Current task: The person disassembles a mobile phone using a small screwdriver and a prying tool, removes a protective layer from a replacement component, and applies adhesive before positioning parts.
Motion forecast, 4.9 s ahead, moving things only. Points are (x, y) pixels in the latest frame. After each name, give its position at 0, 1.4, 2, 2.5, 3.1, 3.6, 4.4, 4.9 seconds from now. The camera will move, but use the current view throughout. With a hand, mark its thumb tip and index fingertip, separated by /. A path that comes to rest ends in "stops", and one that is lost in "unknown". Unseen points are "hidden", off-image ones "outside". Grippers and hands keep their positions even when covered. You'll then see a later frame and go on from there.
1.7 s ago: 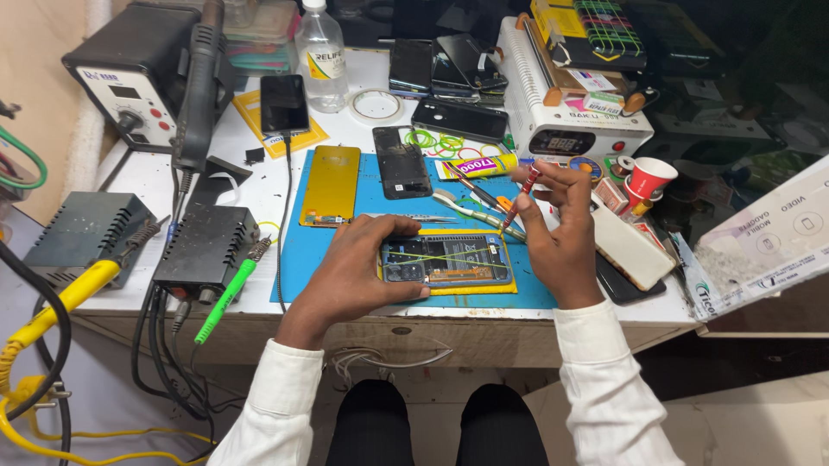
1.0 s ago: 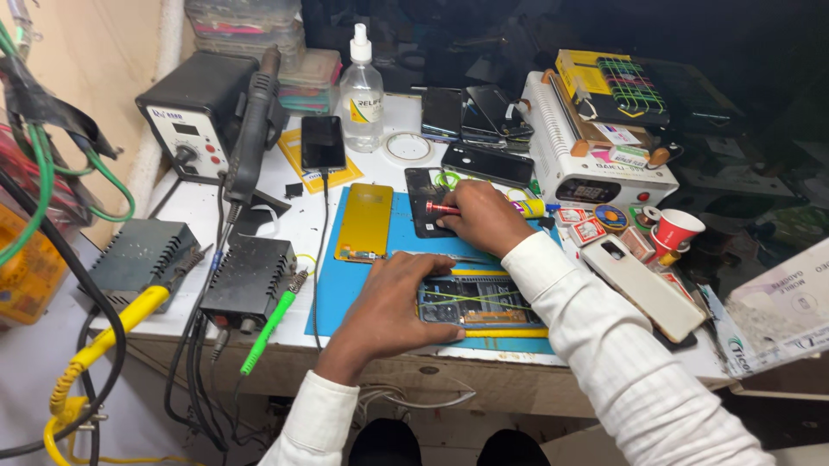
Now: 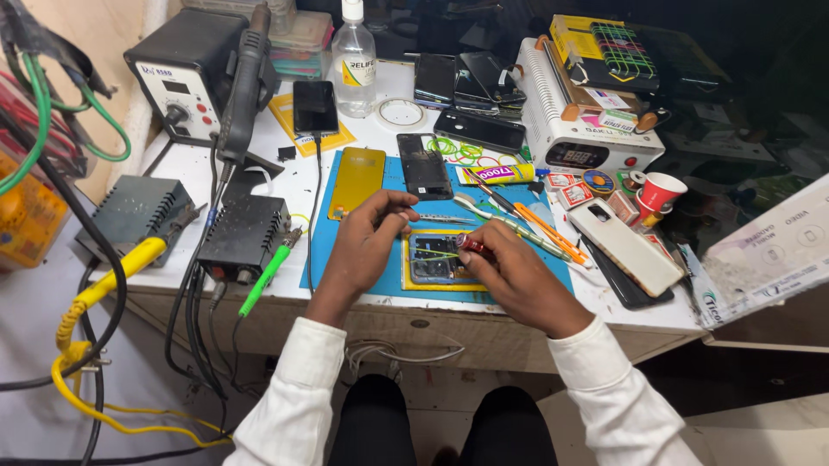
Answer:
opened blue smartphone: (447, 258) (447, 258) (447, 258) (467, 256) (445, 252) (444, 252) (440, 252) (462, 253)
small red screwdriver: (469, 243) (465, 279) (469, 280) (520, 212) (481, 232) (481, 231) (476, 232) (464, 235)
left hand: (403, 214)/(415, 204) (406, 218)/(417, 208) (405, 220)/(418, 210) (438, 279)/(442, 231) stops
right hand: (464, 259)/(471, 254) (452, 282)/(452, 267) (457, 281)/(451, 264) (513, 202)/(534, 191) (471, 229)/(505, 204) (469, 231)/(504, 204) (460, 237)/(496, 208) (463, 236)/(481, 211)

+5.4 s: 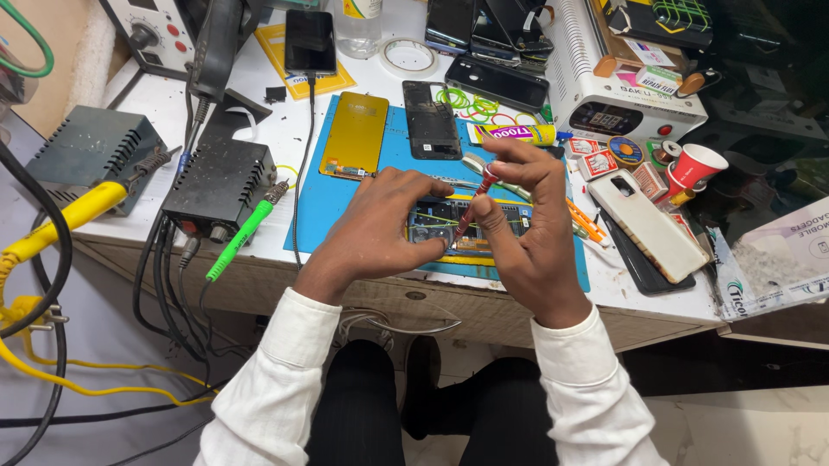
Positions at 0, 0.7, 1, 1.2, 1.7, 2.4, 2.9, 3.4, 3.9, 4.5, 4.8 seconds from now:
opened blue smartphone: (470, 225) (468, 226) (466, 224) (466, 226) (453, 223) (431, 234) stops
small red screwdriver: (473, 203) (473, 207) (476, 204) (505, 128) (415, 97) (487, 147) (545, 185) (425, 200) (421, 202) (484, 153) (454, 171)
left hand: (436, 250)/(445, 195) (435, 247)/(444, 193) (434, 248)/(441, 194) (438, 243)/(441, 188) (439, 242)/(433, 174) (398, 194)/(405, 144) (391, 185)/(399, 152) (384, 177)/(396, 170) (382, 177)/(395, 169) (386, 178)/(400, 173) (389, 181)/(401, 175)
right hand: (480, 206)/(503, 180) (474, 199)/(504, 177) (465, 205)/(504, 177) (504, 137)/(524, 90) (408, 119)/(416, 103) (482, 161)/(486, 152) (524, 187)/(529, 187) (416, 219)/(419, 205) (409, 226)/(411, 215) (492, 150)/(511, 131) (438, 175)/(479, 140)

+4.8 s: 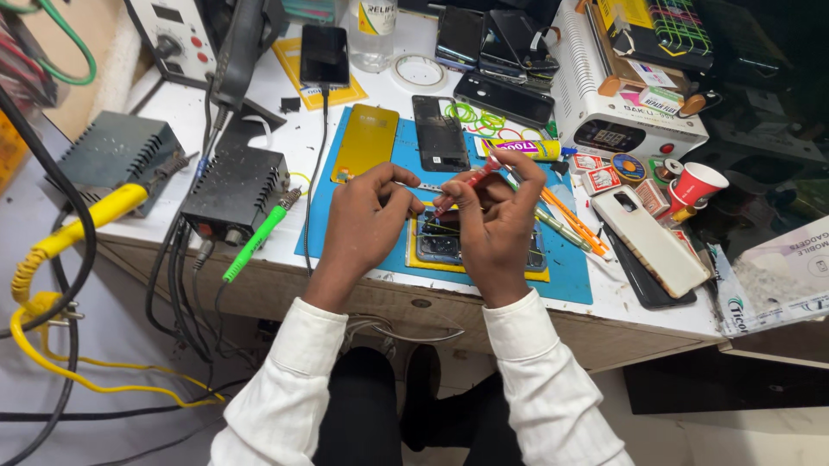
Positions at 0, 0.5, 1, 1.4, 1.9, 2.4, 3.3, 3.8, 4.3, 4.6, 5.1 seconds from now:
opened blue smartphone: (451, 242) (451, 242) (451, 242) (451, 242) (451, 242) (451, 242) (451, 242) (451, 242) (451, 242) (451, 242) (469, 229)
small red screwdriver: (468, 183) (461, 188) (461, 189) (458, 193) (448, 196) (441, 190) (436, 193) (439, 189) (482, 154) (483, 175) (471, 191)
right hand: (452, 186)/(493, 155) (449, 191)/(487, 160) (445, 192)/(485, 159) (446, 195)/(484, 162) (446, 201)/(472, 172) (426, 188)/(457, 152) (436, 192)/(454, 163) (427, 193)/(452, 159) (475, 160)/(519, 120) (484, 185)/(489, 173) (477, 274)/(475, 205)

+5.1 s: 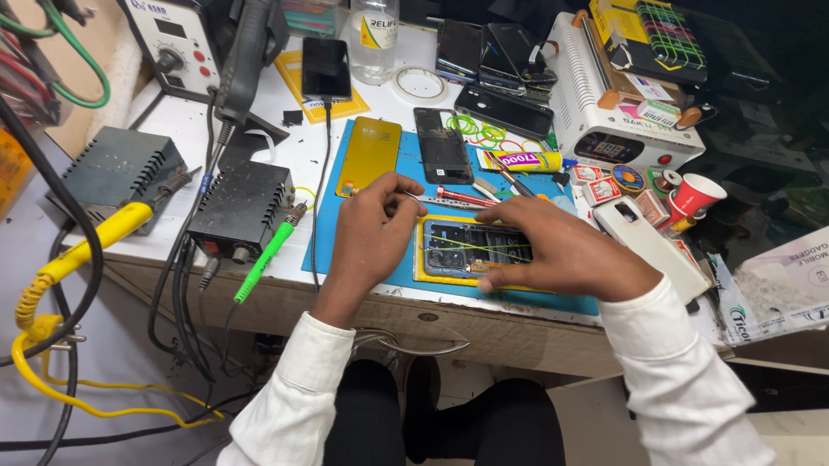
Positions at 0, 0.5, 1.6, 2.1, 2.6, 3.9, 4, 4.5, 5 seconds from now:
opened blue smartphone: (483, 250) (517, 270) (546, 220) (463, 244) (549, 329) (495, 272) (465, 257) (427, 225) (421, 235)
green and white toothbrush: (490, 189) (490, 189) (490, 189) (490, 189) (490, 189) (490, 189) (490, 189) (520, 213) (516, 183)
green rubber band: (479, 247) (494, 259) hidden (435, 222) (487, 283) hidden hidden hidden hidden
yellow-green rubber band: (484, 250) (500, 263) hidden (447, 219) (514, 220) (550, 294) (571, 267) hidden hidden
left hand: (409, 198)/(418, 194) (409, 201)/(416, 193) (480, 210)/(484, 194) (370, 194)/(425, 169) (435, 234)/(494, 243) (414, 215)/(459, 203) (391, 206)/(439, 192) (373, 187)/(425, 178) (346, 181)/(437, 176)
right hand: (485, 290)/(481, 221) (498, 301)/(494, 222) (500, 287)/(508, 271) (512, 299)/(511, 298) (509, 232)/(514, 226) (525, 295)/(528, 289) (538, 271)/(542, 261) (527, 213)/(535, 205) (534, 204)/(533, 188)

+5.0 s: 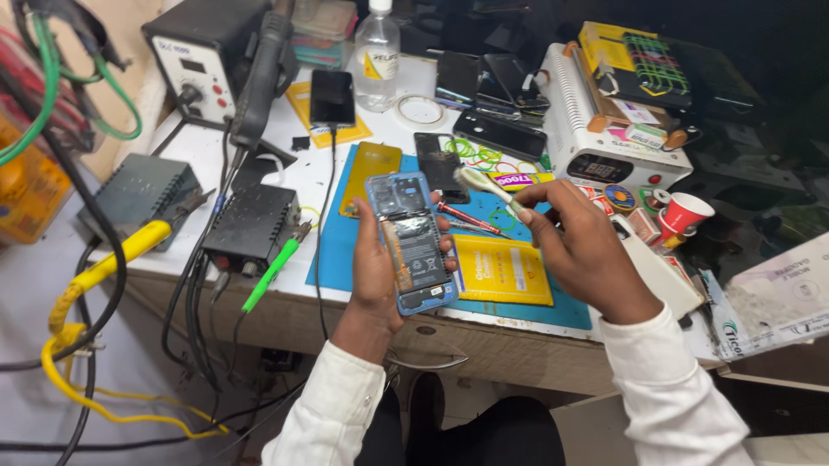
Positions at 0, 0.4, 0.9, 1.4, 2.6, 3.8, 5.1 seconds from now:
opened blue smartphone: (412, 243) (420, 252) (419, 255) (430, 253) (411, 245) (413, 249) (491, 401)
green and white toothbrush: (508, 198) (465, 165) (486, 204) (496, 277) (437, 293) (574, 214) (574, 214)
left hand: (350, 199)/(435, 193) (366, 203)/(452, 208) (382, 206)/(454, 222) (406, 206)/(459, 207) (331, 218)/(425, 198) (421, 222)/(434, 201) (521, 444)/(492, 308)
right hand: (525, 218)/(524, 203) (483, 187)/(473, 179) (493, 220)/(486, 204) (495, 292)/(496, 271) (444, 312)/(442, 287) (514, 229)/(515, 224) outside/(515, 285)

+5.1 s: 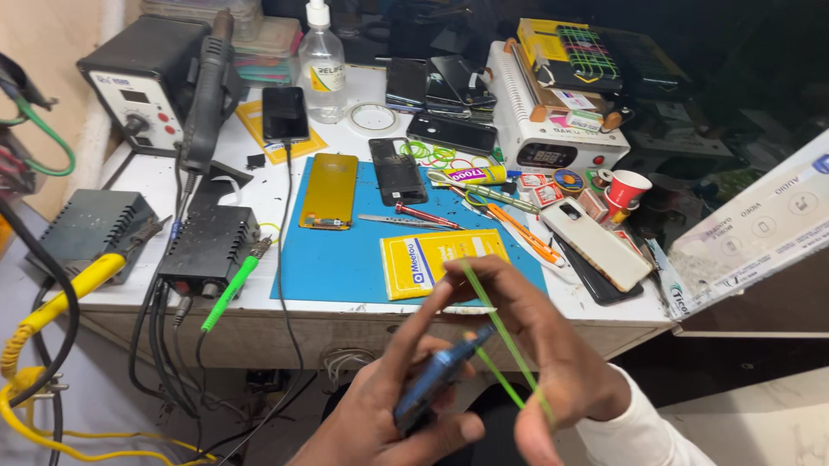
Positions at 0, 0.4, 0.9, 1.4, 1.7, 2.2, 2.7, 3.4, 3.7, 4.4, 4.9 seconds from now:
opened blue smartphone: (438, 378) (438, 326) (377, 284) (441, 270) (452, 320) (395, 290) (404, 300) (469, 386) (435, 311) (420, 273) (447, 255)
green rubber band: (503, 339) (472, 358) (390, 270) (445, 252) (440, 317) (382, 290) (383, 302) (467, 389) (421, 299) (411, 281) (447, 264)
yellow-green rubber band: (477, 198) (477, 198) (477, 198) (477, 198) (477, 198) (462, 187) (477, 253) (493, 344) (467, 327) (428, 258) (444, 242)
left hand: (467, 413)/(434, 292) (460, 392)/(457, 299) (338, 248)/(394, 232) (413, 268)/(410, 259) (355, 251)/(486, 280) (394, 246)/(426, 252) (392, 246)/(442, 247) (474, 428)/(464, 298) (451, 339)/(452, 287) (377, 236)/(397, 241) (401, 257)/(411, 260)
right hand: (548, 450)/(448, 266) (446, 465)/(427, 339) (460, 337)/(451, 303) (504, 273)/(478, 259) (468, 247)/(441, 242) (465, 203)/(472, 197) (511, 254)/(484, 258) (532, 431)/(448, 282) (436, 407)/(413, 317) (476, 302)/(465, 282) (482, 246)/(479, 232)

